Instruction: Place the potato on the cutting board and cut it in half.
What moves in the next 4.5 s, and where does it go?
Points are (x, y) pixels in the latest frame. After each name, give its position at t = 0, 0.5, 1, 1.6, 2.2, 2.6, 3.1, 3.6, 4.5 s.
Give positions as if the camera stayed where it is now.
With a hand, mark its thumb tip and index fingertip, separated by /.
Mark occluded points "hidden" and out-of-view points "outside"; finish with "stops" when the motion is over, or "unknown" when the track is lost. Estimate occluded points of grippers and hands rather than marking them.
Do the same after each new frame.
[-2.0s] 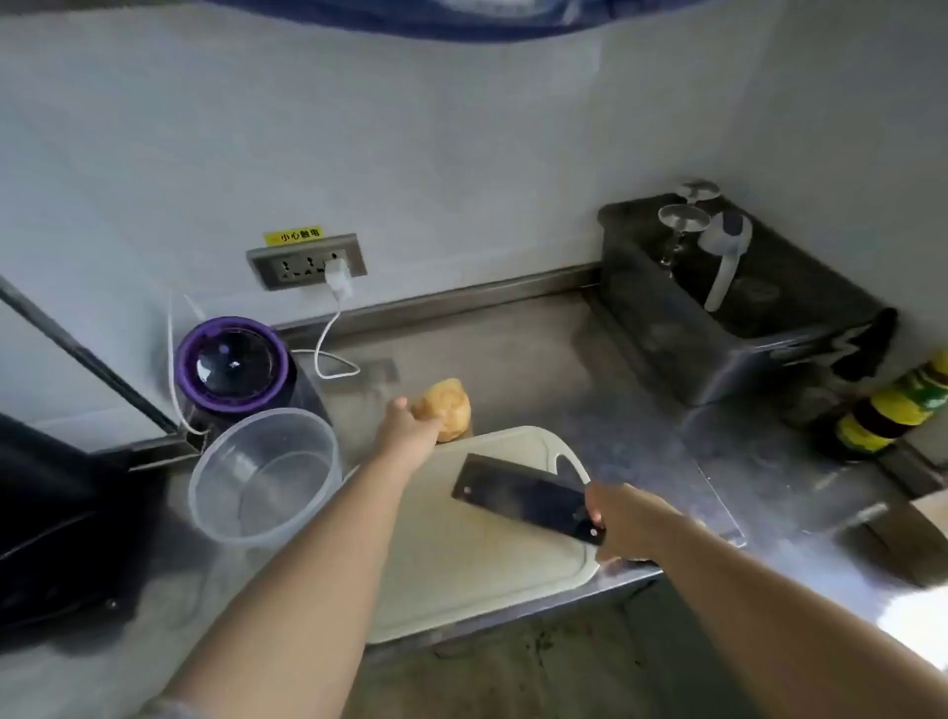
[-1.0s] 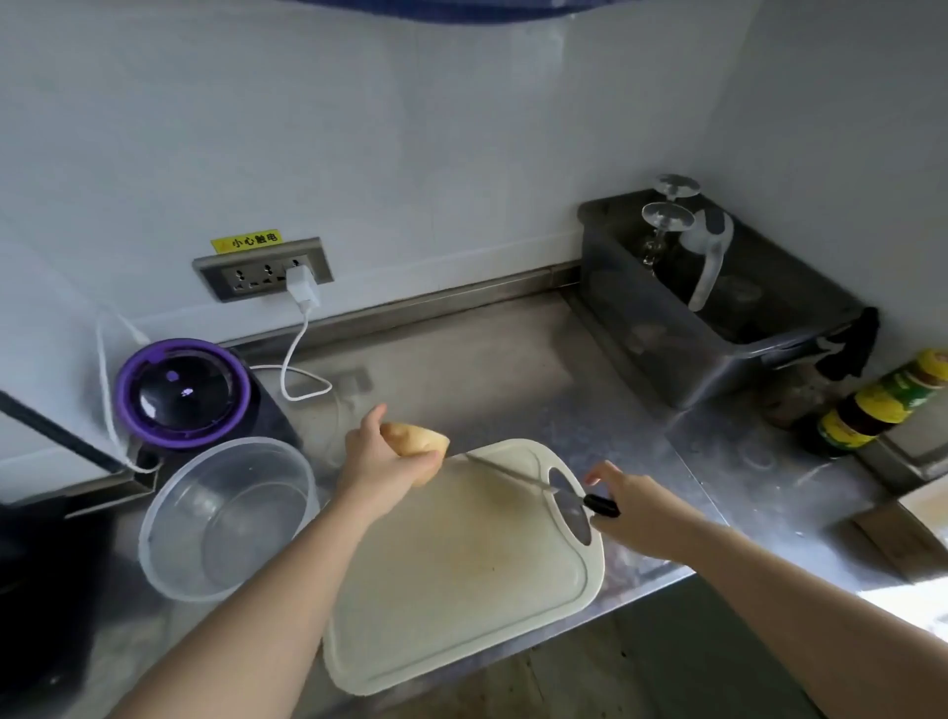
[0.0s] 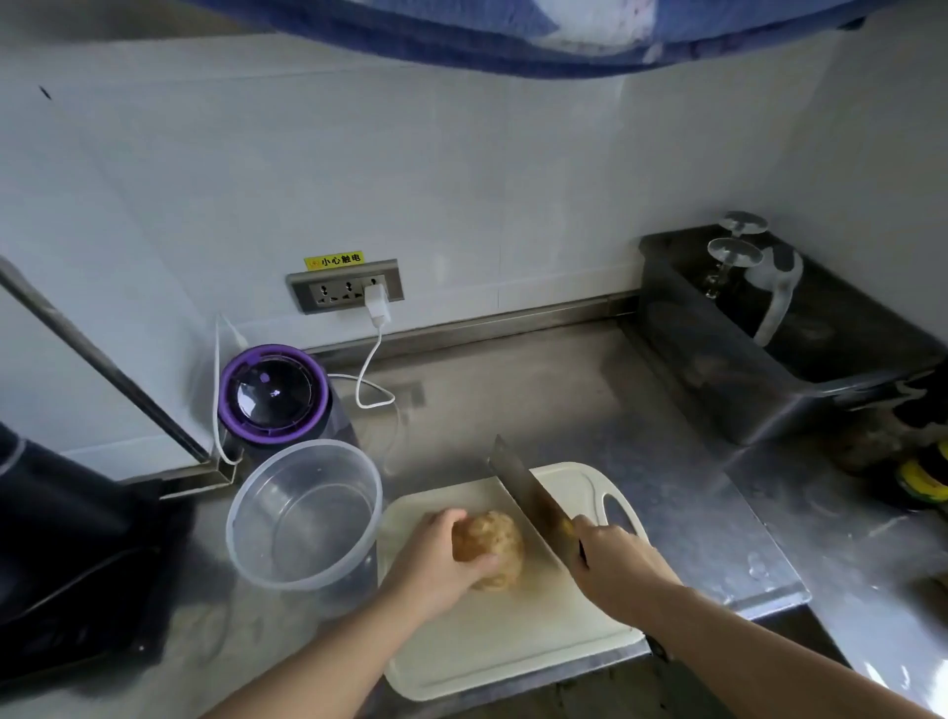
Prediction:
steel cleaver with black handle: (536, 501) (539, 485) (513, 522) (501, 513) (482, 503) (502, 528) (500, 529) (514, 529) (482, 527)
left hand: (498, 552)/(469, 502) (505, 541)/(477, 527) (498, 532)/(480, 540) (499, 532)/(479, 538) (490, 538)/(476, 530) (493, 538)/(475, 529) (497, 538)/(472, 524) (489, 571)/(484, 501) (476, 552)/(460, 541)
right hand: (570, 536)/(566, 530) (585, 510)/(573, 500) (573, 582)/(546, 523) (573, 592)/(519, 494) (545, 580)/(504, 496) (528, 596)/(538, 559) (536, 602)/(531, 574) (555, 585)/(555, 566) (534, 593)/(522, 534)

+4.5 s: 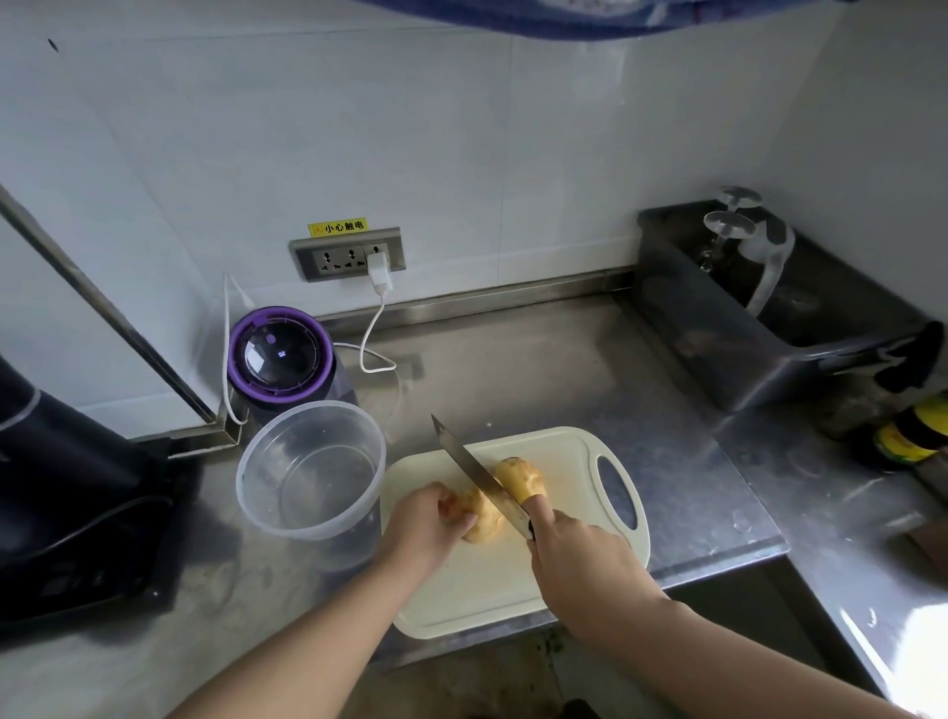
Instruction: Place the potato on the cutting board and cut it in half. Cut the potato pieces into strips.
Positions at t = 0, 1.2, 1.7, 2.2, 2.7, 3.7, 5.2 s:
steel cleaver with black handle: (483, 477) (479, 490) (482, 500) (475, 479) (526, 418) (557, 407) (535, 466)
yellow-brown potato: (496, 500) (501, 500) (501, 496) (502, 497) (517, 490) (533, 487) (542, 492)
large potato half: (477, 516) (481, 512) (479, 509) (478, 509) (491, 501) (416, 496) (416, 496)
left hand: (476, 505)/(461, 496) (474, 505)/(460, 496) (473, 505)/(458, 500) (470, 505)/(459, 499) (511, 513)/(496, 459) (522, 489)/(528, 457) (539, 481)/(519, 508)
right hand: (532, 537)/(521, 484) (527, 565)/(511, 494) (515, 573)/(513, 539) (511, 532)/(512, 517) (561, 473)/(567, 482) (586, 458)/(591, 468) (578, 521)/(570, 513)

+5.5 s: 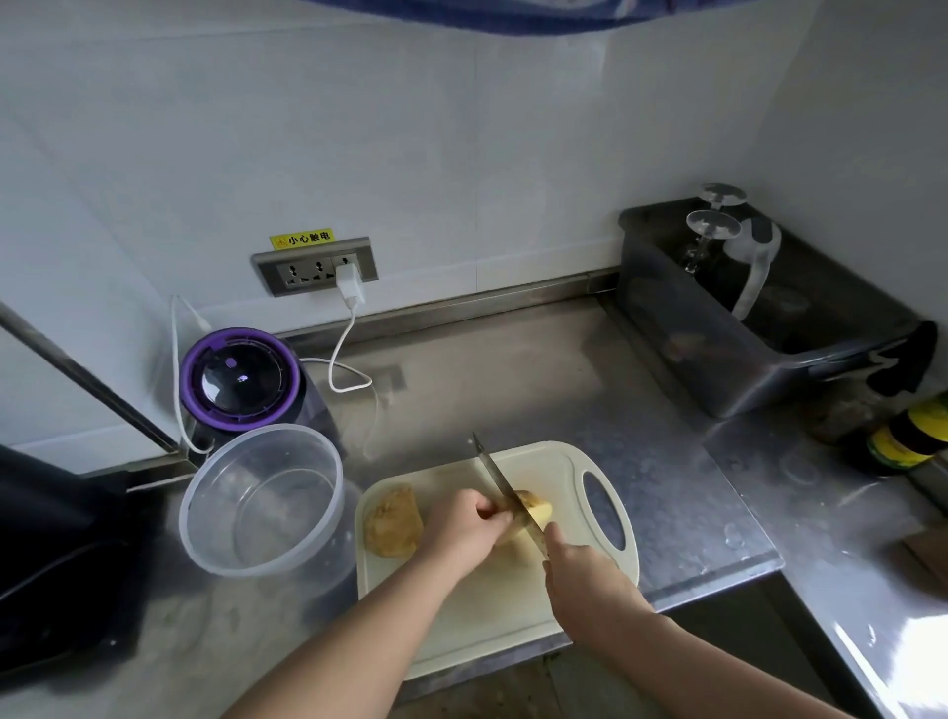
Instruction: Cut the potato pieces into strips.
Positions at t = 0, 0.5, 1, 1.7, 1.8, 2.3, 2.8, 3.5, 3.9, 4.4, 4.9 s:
steel cleaver with black handle: (508, 494) (510, 480) (548, 434) (549, 475) (548, 480) (545, 511) (537, 515) (534, 500) (534, 508) (527, 514) (540, 501)
yellow-brown potato: (521, 517) (525, 516) (532, 509) (506, 540) (507, 538) (524, 543) stops
left hand: (510, 509)/(501, 521) (519, 528)/(502, 498) (459, 506)/(459, 456) (511, 545)/(511, 505) (512, 542)/(510, 508) (535, 540)/(523, 511) (536, 538)/(525, 517) (533, 541)/(527, 522) (533, 546)/(521, 518) stops
right hand: (555, 561)/(544, 521) (540, 540)/(540, 529) (576, 492)/(578, 478) (583, 527)/(587, 520) (582, 532)/(588, 526) (585, 562)/(585, 551) (573, 584)/(570, 551) (566, 551)/(572, 558) (569, 566)/(569, 549) (563, 568)/(559, 552) (573, 554)/(576, 551)

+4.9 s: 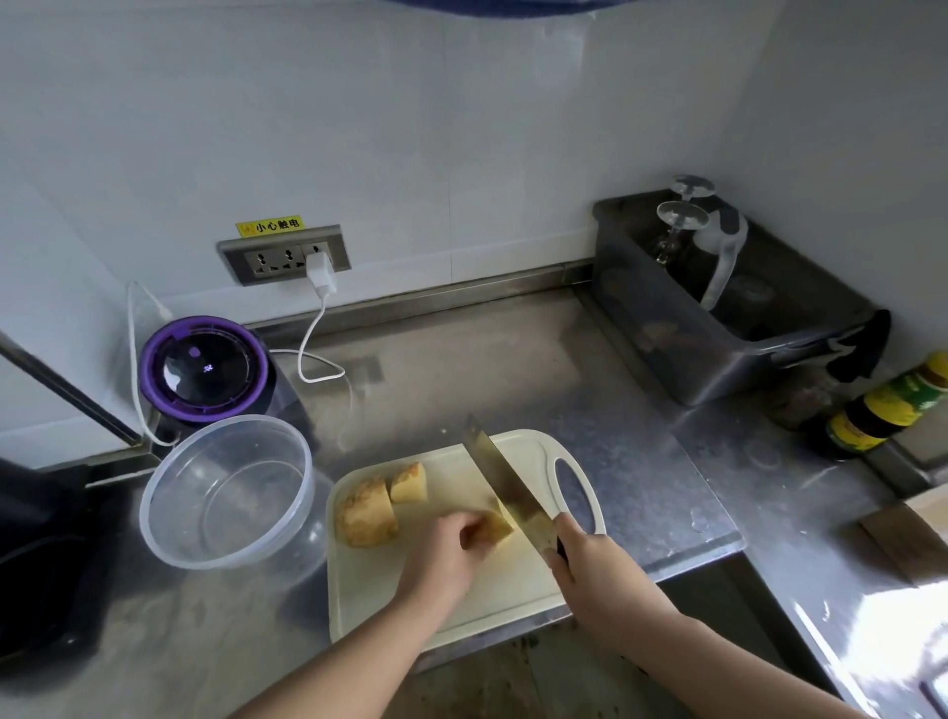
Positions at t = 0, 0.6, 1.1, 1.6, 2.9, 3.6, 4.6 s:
steel cleaver with black handle: (510, 488) (499, 501) (495, 500) (496, 498) (492, 506) stops
right hand: (541, 539)/(545, 536) (532, 562)/(531, 537) (528, 561)/(527, 549) (529, 558)/(529, 538) (526, 563)/(525, 541) (529, 555)/(530, 539) (523, 555)/(524, 543)

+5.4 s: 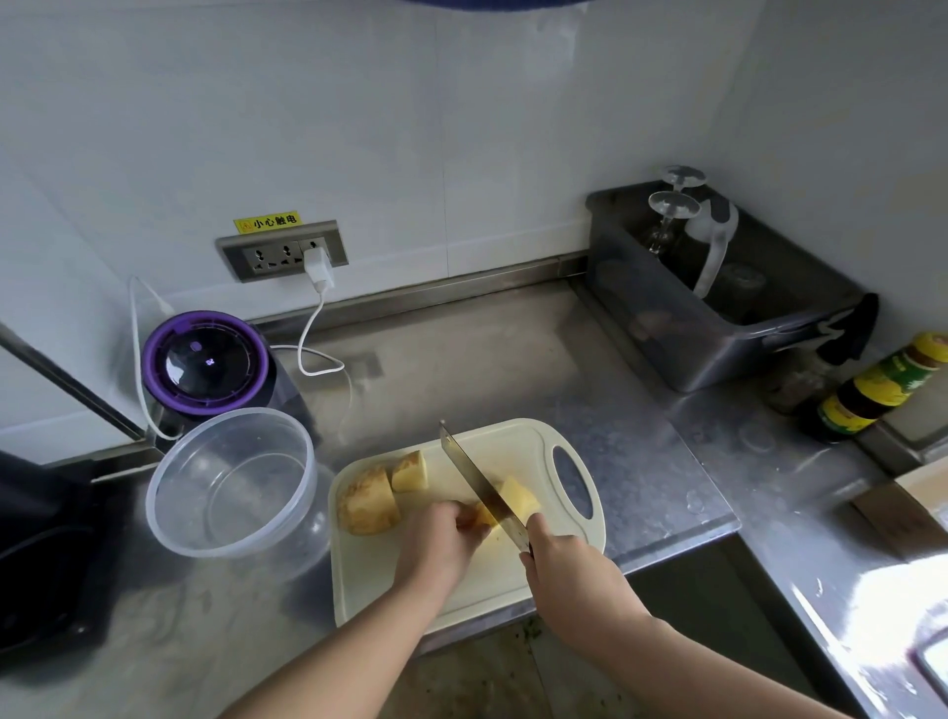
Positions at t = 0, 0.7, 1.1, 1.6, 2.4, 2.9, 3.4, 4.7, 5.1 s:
steel cleaver with black handle: (484, 489) (494, 489) (486, 486) (484, 490) (498, 475) (485, 486) (475, 491) (478, 484) (474, 482)
right hand: (517, 546)/(518, 512) (518, 536)/(524, 534) (518, 540)/(520, 530) (511, 551)/(513, 517) (524, 526)/(528, 524) (519, 543)/(519, 512) (513, 550)/(509, 524) (518, 540)/(517, 516) (518, 541)/(515, 529)

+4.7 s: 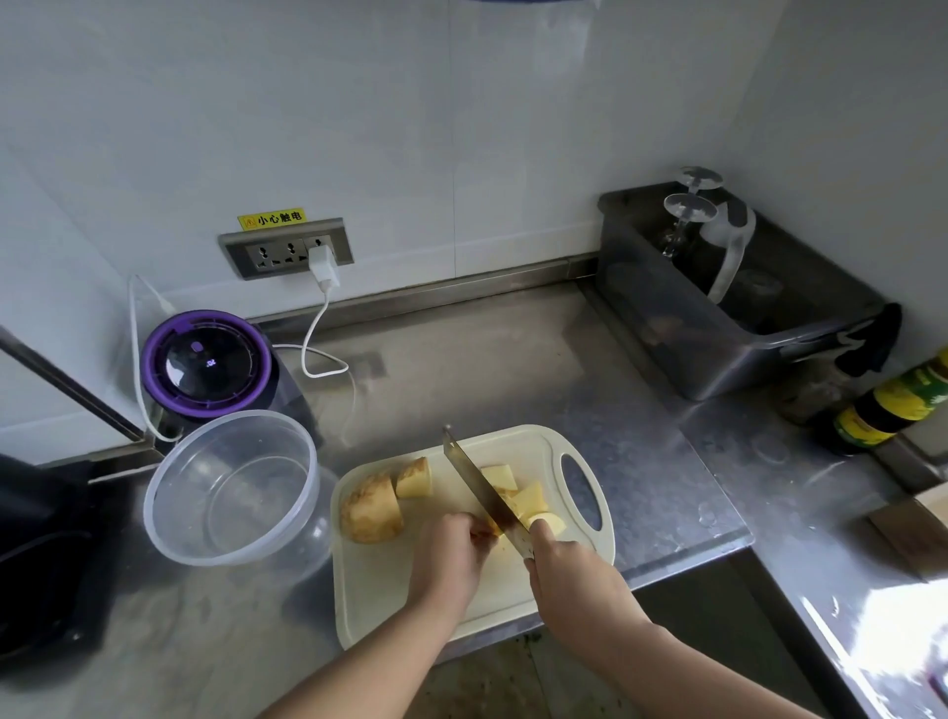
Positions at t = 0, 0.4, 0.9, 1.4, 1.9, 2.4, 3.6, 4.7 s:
steel cleaver with black handle: (486, 494) (481, 491) (502, 470) (494, 484) (486, 508) (484, 514) (475, 514) (467, 513)
yellow-brown potato: (490, 528) (488, 530) (490, 529) (461, 539) (474, 549) stops
left hand: (497, 524)/(496, 523) (488, 523)/(489, 520) (490, 529)/(493, 509) (473, 533)/(457, 540) (468, 547)/(470, 562) (472, 537)/(469, 553) (473, 542)/(478, 551) (469, 547)/(476, 556)
right hand: (527, 553)/(525, 527) (525, 553)/(522, 540) (532, 530)/(540, 528) (528, 542)/(535, 537) (521, 564)/(526, 544) (517, 573)/(519, 548) (513, 589)/(514, 549) (520, 590)/(508, 567)

